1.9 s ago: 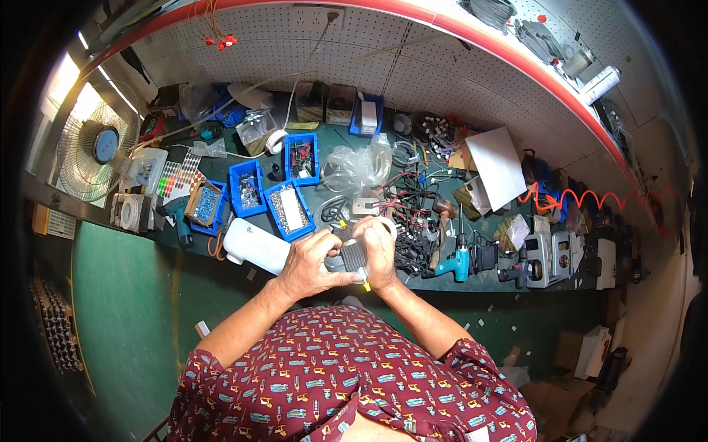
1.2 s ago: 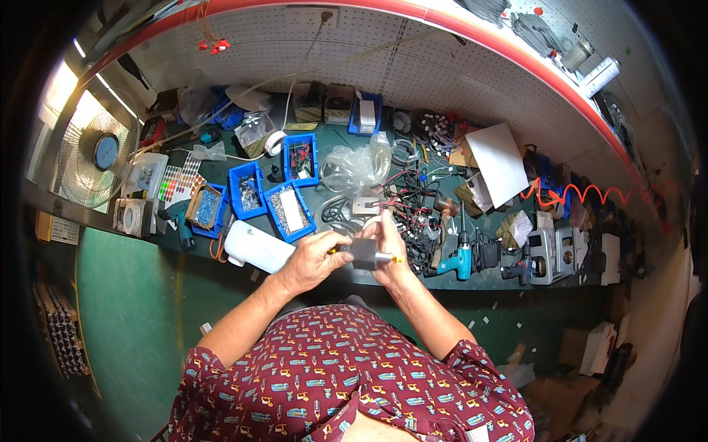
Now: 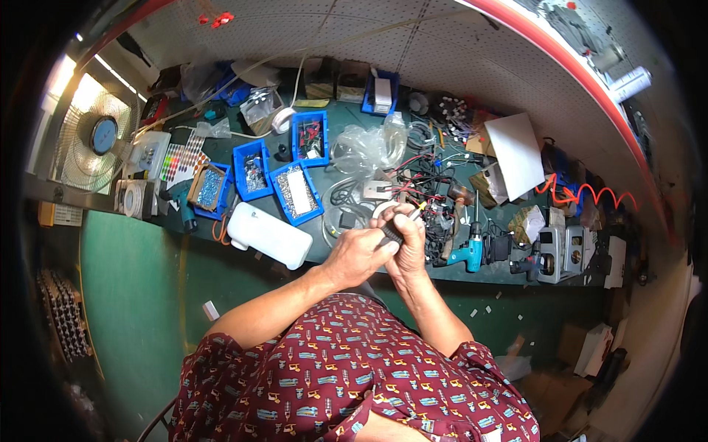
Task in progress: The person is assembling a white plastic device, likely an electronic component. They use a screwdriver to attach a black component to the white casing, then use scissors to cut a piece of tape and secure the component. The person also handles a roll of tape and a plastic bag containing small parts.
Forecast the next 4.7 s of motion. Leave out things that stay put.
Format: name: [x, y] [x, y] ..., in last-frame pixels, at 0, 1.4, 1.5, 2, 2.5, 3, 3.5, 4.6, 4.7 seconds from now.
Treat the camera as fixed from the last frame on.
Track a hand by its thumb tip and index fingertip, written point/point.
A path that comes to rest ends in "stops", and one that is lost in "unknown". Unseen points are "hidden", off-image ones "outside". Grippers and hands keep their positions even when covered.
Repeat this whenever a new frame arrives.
clear plastic tube: [331, 229] [333, 238] [332, 233] [314, 240] [313, 229] [311, 218] [311, 213] [315, 227] [316, 231]
small dark bottle: [282, 154] [282, 154] [282, 154] [282, 154] [288, 159] [271, 173] [266, 194] [267, 167] [273, 151]
left hand: [391, 247]/[385, 246] [313, 253]/[315, 241] [283, 243]/[283, 232] [247, 197]/[247, 190] [289, 168]/[286, 153] [273, 183]/[274, 168] [265, 205]/[270, 188] [272, 177]/[271, 162] [276, 162]/[274, 148]
right hand: [396, 219]/[397, 213] [363, 228]/[357, 228] [349, 229]/[344, 230] [317, 231]/[318, 231] [324, 222]/[324, 219] [318, 200]/[315, 198] [310, 198]/[306, 198] [327, 216]/[326, 216] [329, 224]/[328, 226]

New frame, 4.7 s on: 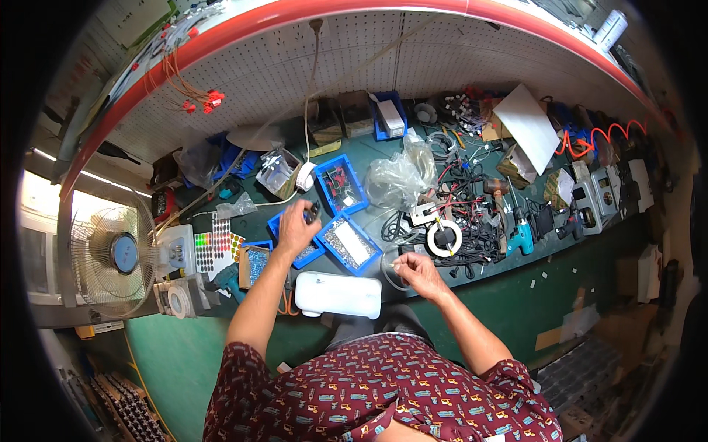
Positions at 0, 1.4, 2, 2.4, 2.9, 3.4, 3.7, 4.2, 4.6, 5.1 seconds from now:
left hand: [317, 222]/[310, 209] [318, 272]/[315, 271] [319, 274]/[316, 273] [318, 275]/[316, 274] [316, 274]/[315, 274] [318, 275]/[316, 274] [320, 276]/[318, 274] [317, 270]/[314, 272] [318, 275]/[313, 266] [319, 280]/[316, 273]
right hand: [395, 266]/[393, 267] [333, 284]/[336, 285] [332, 289]/[334, 287] [330, 288]/[333, 287] [333, 287]/[337, 286] [332, 288]/[336, 287] [331, 289]/[335, 288] [348, 289]/[351, 283] [334, 286]/[336, 282] [333, 287]/[336, 287]

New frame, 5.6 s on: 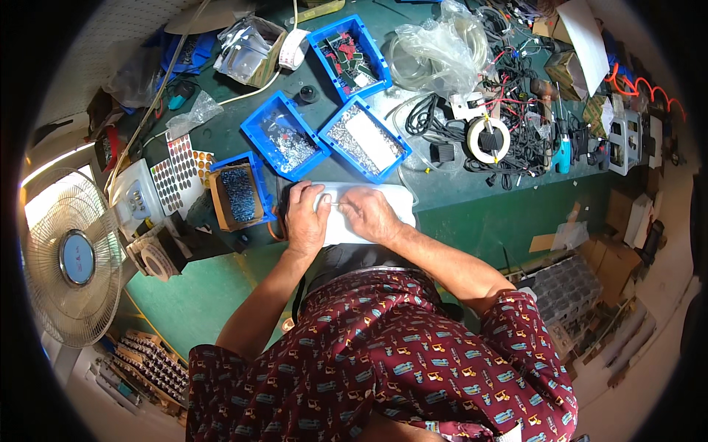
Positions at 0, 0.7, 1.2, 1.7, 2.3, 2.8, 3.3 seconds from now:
black finned component with yellow caps: [490, 139] [490, 139] [490, 139] [490, 139] [488, 135] [428, 206] [405, 188]
white plastic casing: [345, 220] [357, 204] [355, 204] [339, 207] [339, 207] [339, 207] [354, 206]
clear plastic tube: [405, 179] [417, 171] hidden hidden hidden hidden [427, 205]
left hand: [324, 197]/[320, 187] [318, 185]/[318, 177] [310, 190]/[295, 172] [443, 190]/[440, 177] [486, 143]/[467, 124] [430, 223]/[413, 192] [354, 220]/[351, 198]
right hand: [346, 206]/[350, 206] [390, 204]/[394, 194] [405, 201]/[406, 195] [406, 201]/[404, 192] [394, 206]/[393, 206] [416, 201]/[408, 192] [398, 203]/[395, 176]

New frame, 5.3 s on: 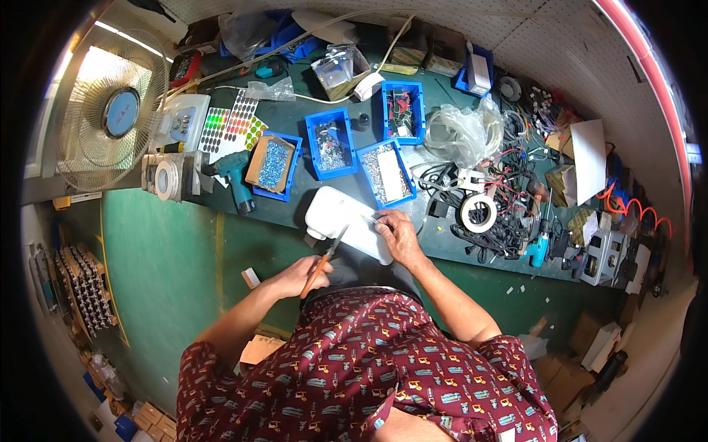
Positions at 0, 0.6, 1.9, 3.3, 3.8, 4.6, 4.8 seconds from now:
black finned component with yellow caps: [382, 223] [383, 223] [378, 224] [406, 223] [415, 221] [423, 227] [423, 227]
white plastic casing: [351, 224] [350, 225] [363, 232] stops
orange-handled scissors: [321, 265] [344, 247] [298, 241] [301, 216] [301, 216] hidden hidden
white paper strip: [391, 175] [391, 175] [391, 175] [393, 169] [419, 188] [427, 195] [427, 194]
left hand: [326, 275]/[325, 274] [357, 253]/[353, 253] [305, 246]/[298, 244] [389, 166]/[389, 156] [412, 194]/[414, 181] [414, 203]/[411, 186] [413, 203]/[409, 184]
right hand: [379, 227]/[379, 224] [380, 225]/[380, 222] [458, 197]/[475, 188] [408, 237]/[419, 209] [418, 241]/[432, 207] [425, 250]/[448, 226] [427, 250]/[451, 228]

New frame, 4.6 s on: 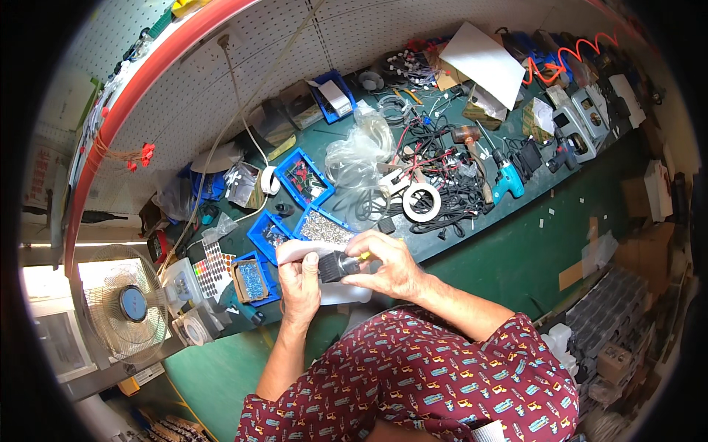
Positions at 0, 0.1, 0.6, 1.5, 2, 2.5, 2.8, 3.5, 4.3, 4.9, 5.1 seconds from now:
black finned component with yellow caps: [335, 266] [334, 266] [335, 281] [331, 292] [310, 283] [323, 288] [324, 290] [344, 258] [354, 264] stops
white paper strip: [304, 249] [304, 249] [302, 252] [317, 273] [335, 278] [344, 298] [342, 306] [328, 280] [334, 272] [338, 276] [341, 279]
left hand: [314, 255]/[308, 244] [314, 256]/[306, 244] [308, 260]/[284, 237] [346, 317]/[325, 268] [316, 301]/[320, 267] [315, 304]/[338, 275] [314, 301]/[342, 270] [335, 282]/[330, 238] [343, 270]/[340, 256] [338, 274]/[339, 267] [342, 279]/[343, 271]
right hand: [348, 281]/[351, 253] [348, 281]/[351, 253] [351, 296]/[353, 269] [349, 307]/[350, 279] [345, 298]/[334, 258] [352, 279]/[328, 259] [348, 287]/[330, 270] [349, 267]/[341, 247] [354, 277]/[345, 258] [354, 277]/[349, 258] [356, 278]/[351, 259]

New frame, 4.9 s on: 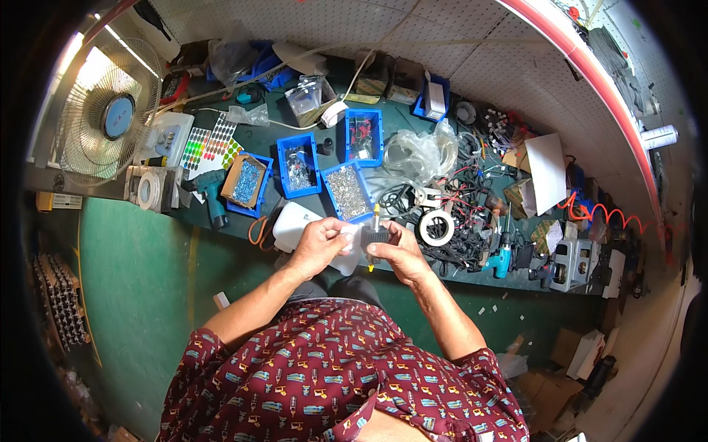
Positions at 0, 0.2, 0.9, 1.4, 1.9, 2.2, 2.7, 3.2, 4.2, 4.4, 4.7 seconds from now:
black finned component with yellow caps: [375, 239] [373, 242] [375, 242] [369, 250] [361, 256] [363, 253] [369, 246] [368, 246] [377, 239] [386, 232] [369, 241]
white paper strip: [350, 238] [350, 242] [352, 242] [351, 252] [341, 248] [347, 244] [345, 252] [343, 247] [343, 239] [342, 228] [350, 232]
left hand: [350, 236]/[352, 231] [350, 243]/[353, 236] [344, 242]/[345, 230] [353, 238]/[356, 233] [344, 240]/[351, 234] [347, 244]/[358, 235] [343, 244]/[354, 236] [341, 248]/[352, 236] [330, 248]/[330, 244] [330, 244]/[328, 240] [348, 244]/[347, 240]
right hand: [371, 249]/[370, 230] [368, 250]/[369, 232] [369, 254]/[371, 229] [365, 265]/[364, 233] [362, 272]/[360, 241] [366, 269]/[366, 239] [368, 261]/[369, 230] [367, 264]/[375, 229] [380, 253]/[385, 224] [387, 248]/[394, 219] [372, 259]/[377, 228]

